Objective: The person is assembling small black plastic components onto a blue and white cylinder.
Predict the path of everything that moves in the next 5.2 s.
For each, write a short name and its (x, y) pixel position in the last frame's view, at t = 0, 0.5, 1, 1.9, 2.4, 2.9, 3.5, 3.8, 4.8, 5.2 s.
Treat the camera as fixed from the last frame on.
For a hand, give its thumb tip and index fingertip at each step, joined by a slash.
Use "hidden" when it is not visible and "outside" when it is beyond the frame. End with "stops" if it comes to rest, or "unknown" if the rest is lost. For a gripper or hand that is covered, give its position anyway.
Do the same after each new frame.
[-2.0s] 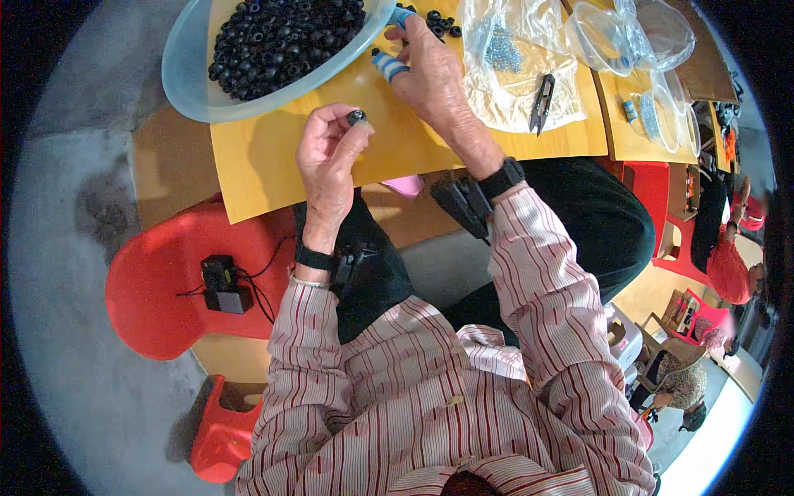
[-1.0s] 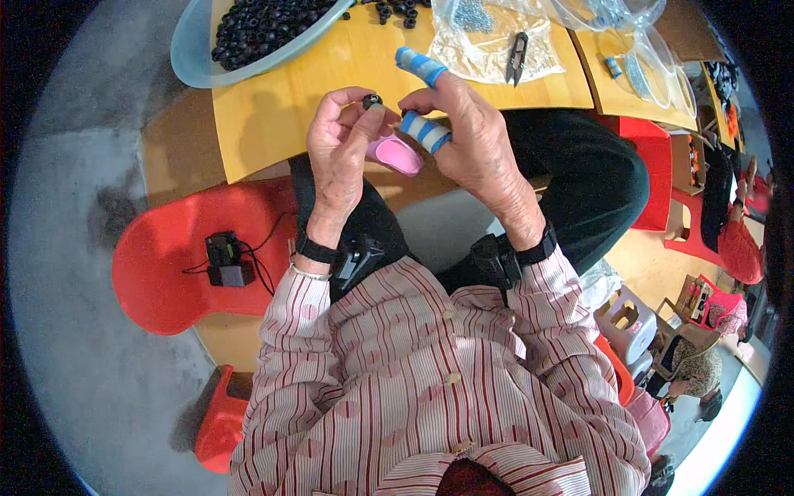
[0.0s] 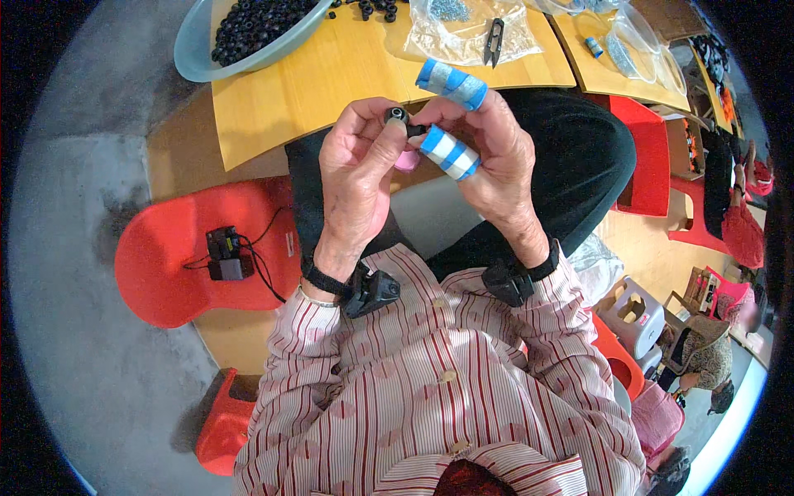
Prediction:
small black plastic socket piece: (396, 115) (416, 130) (417, 134) (431, 168) (430, 163) (429, 185) hidden hidden (433, 189) (434, 191)
small black plastic joint piece: (417, 129) (435, 119) (433, 129) (446, 173) (447, 175) (440, 185) hidden hidden (436, 204) (434, 205)
left hand: (394, 123)/(392, 103) (419, 144)/(412, 120) (424, 149)/(413, 129) (418, 168)/(428, 157) (421, 174)/(438, 167) (431, 185)/(429, 176) (440, 201)/(448, 192) (435, 203)/(447, 193) (412, 191)/(415, 164) (428, 190)/(423, 161)
right hand: (423, 142)/(432, 78) (446, 123)/(446, 61) (446, 134)/(440, 72) (452, 179)/(466, 105) (448, 181)/(460, 111) (450, 212)/(443, 153) (453, 231)/(430, 189) (442, 228)/(431, 195) (422, 221)/(433, 177) (422, 218)/(432, 177)

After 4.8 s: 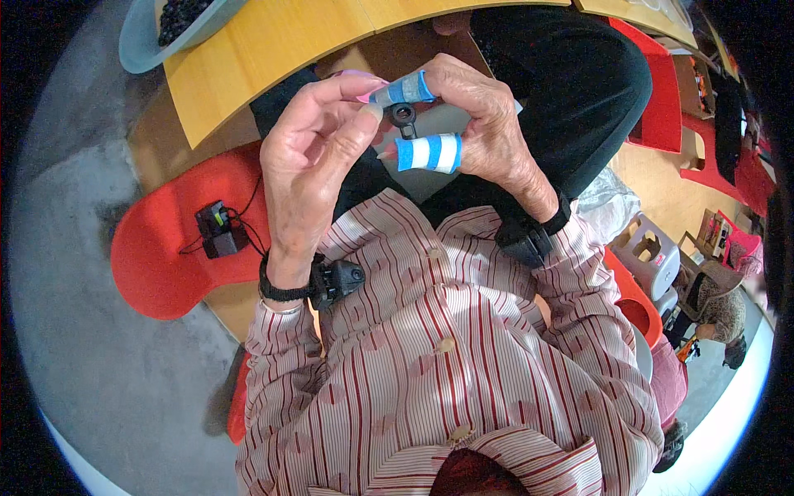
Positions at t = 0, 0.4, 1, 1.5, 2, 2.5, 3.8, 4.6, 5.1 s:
left hand: (369, 117)/(370, 85) (391, 114)/(384, 82) (382, 115)/(378, 79) (392, 114)/(387, 82) (391, 115)/(390, 82) (386, 114)/(390, 84) (400, 121)/(398, 89) (386, 113)/(395, 86) (378, 127)/(386, 92)
right hand: (394, 155)/(399, 98) (395, 152)/(399, 100) (384, 147)/(383, 97) (383, 148)/(400, 100) (387, 149)/(390, 100) (389, 151)/(396, 104) (391, 150)/(398, 108) (388, 155)/(401, 107) (384, 168)/(391, 120)

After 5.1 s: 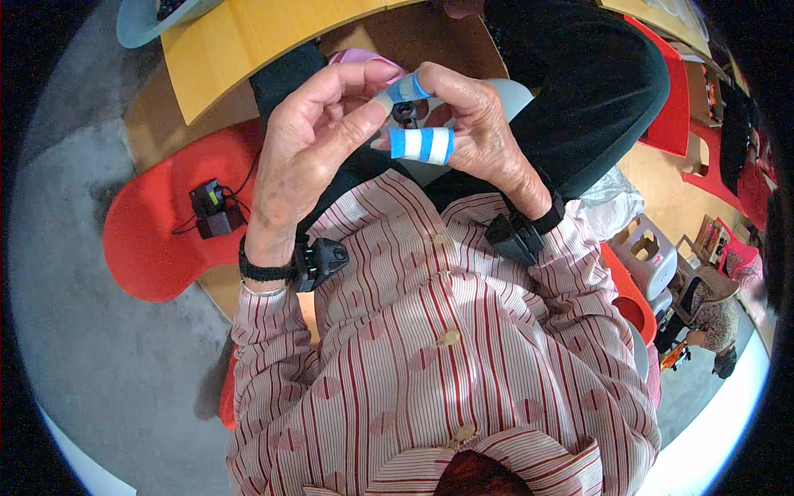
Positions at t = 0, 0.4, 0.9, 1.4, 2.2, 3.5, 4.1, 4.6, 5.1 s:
small black plastic socket piece: (403, 112) (395, 126) (396, 125) (400, 131) (390, 134) hidden (385, 136) (373, 151) (380, 156)
small black plastic joint piece: (409, 124) (401, 139) (401, 136) (404, 139) (396, 146) hidden (391, 150) (379, 165) (384, 170)
left hand: (378, 110)/(388, 74) (414, 190)/(398, 82) (421, 178)/(405, 86) (429, 178)/(401, 94) (432, 187)/(404, 96) (385, 166)/(406, 133) (405, 206)/(369, 96) (445, 189)/(387, 103) (441, 184)/(391, 106)
right hand: (383, 152)/(392, 103) (385, 168)/(401, 118) (394, 161)/(403, 112) (397, 165)/(406, 117) (393, 171)/(404, 120) (388, 174)/(388, 123) (384, 168)/(391, 120) (382, 193)/(398, 140) (383, 187)/(397, 145)

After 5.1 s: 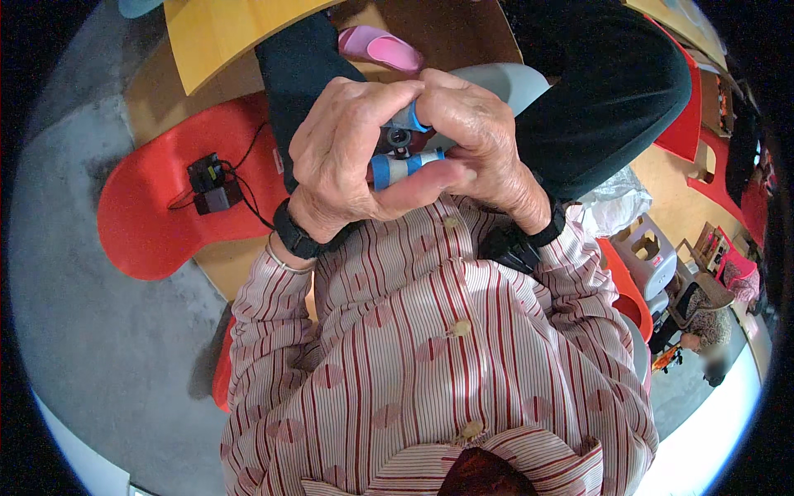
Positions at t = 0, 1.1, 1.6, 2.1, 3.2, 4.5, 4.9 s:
small black plastic socket piece: (398, 136) (405, 118) (411, 119) (411, 115) (406, 112) (409, 116) (414, 111)
small black plastic joint piece: (402, 151) (412, 134) (423, 132) (421, 128) hidden hidden hidden
left hand: (460, 170)/(415, 85) (451, 207)/(418, 79) (385, 126)/(381, 63) (404, 115)/(410, 60) (405, 115)/(404, 78) (404, 121)/(404, 78) (406, 115)/(409, 73)
right hand: (398, 169)/(416, 127) (390, 167)/(406, 112) (410, 165)/(405, 99) (418, 147)/(417, 98) (417, 137)/(399, 94) (415, 137)/(401, 105) (416, 137)/(411, 102)

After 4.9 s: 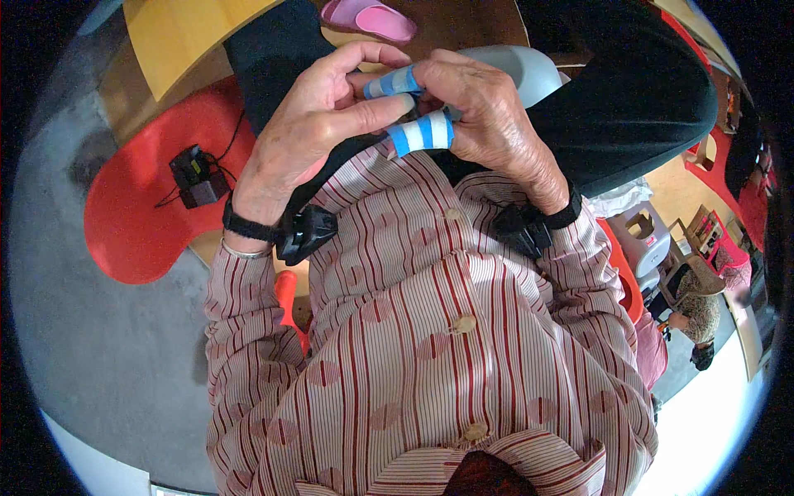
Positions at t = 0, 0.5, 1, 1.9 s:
small black plastic socket piece: (412, 102) (410, 98) (409, 99) (436, 85)
left hand: (405, 111)/(406, 59) (436, 161)/(426, 53) (435, 152)/(430, 56) (390, 111)/(415, 71)
right hand: (414, 128)/(408, 92) (402, 144)/(422, 86) (403, 145)/(421, 90) (410, 126)/(402, 76)

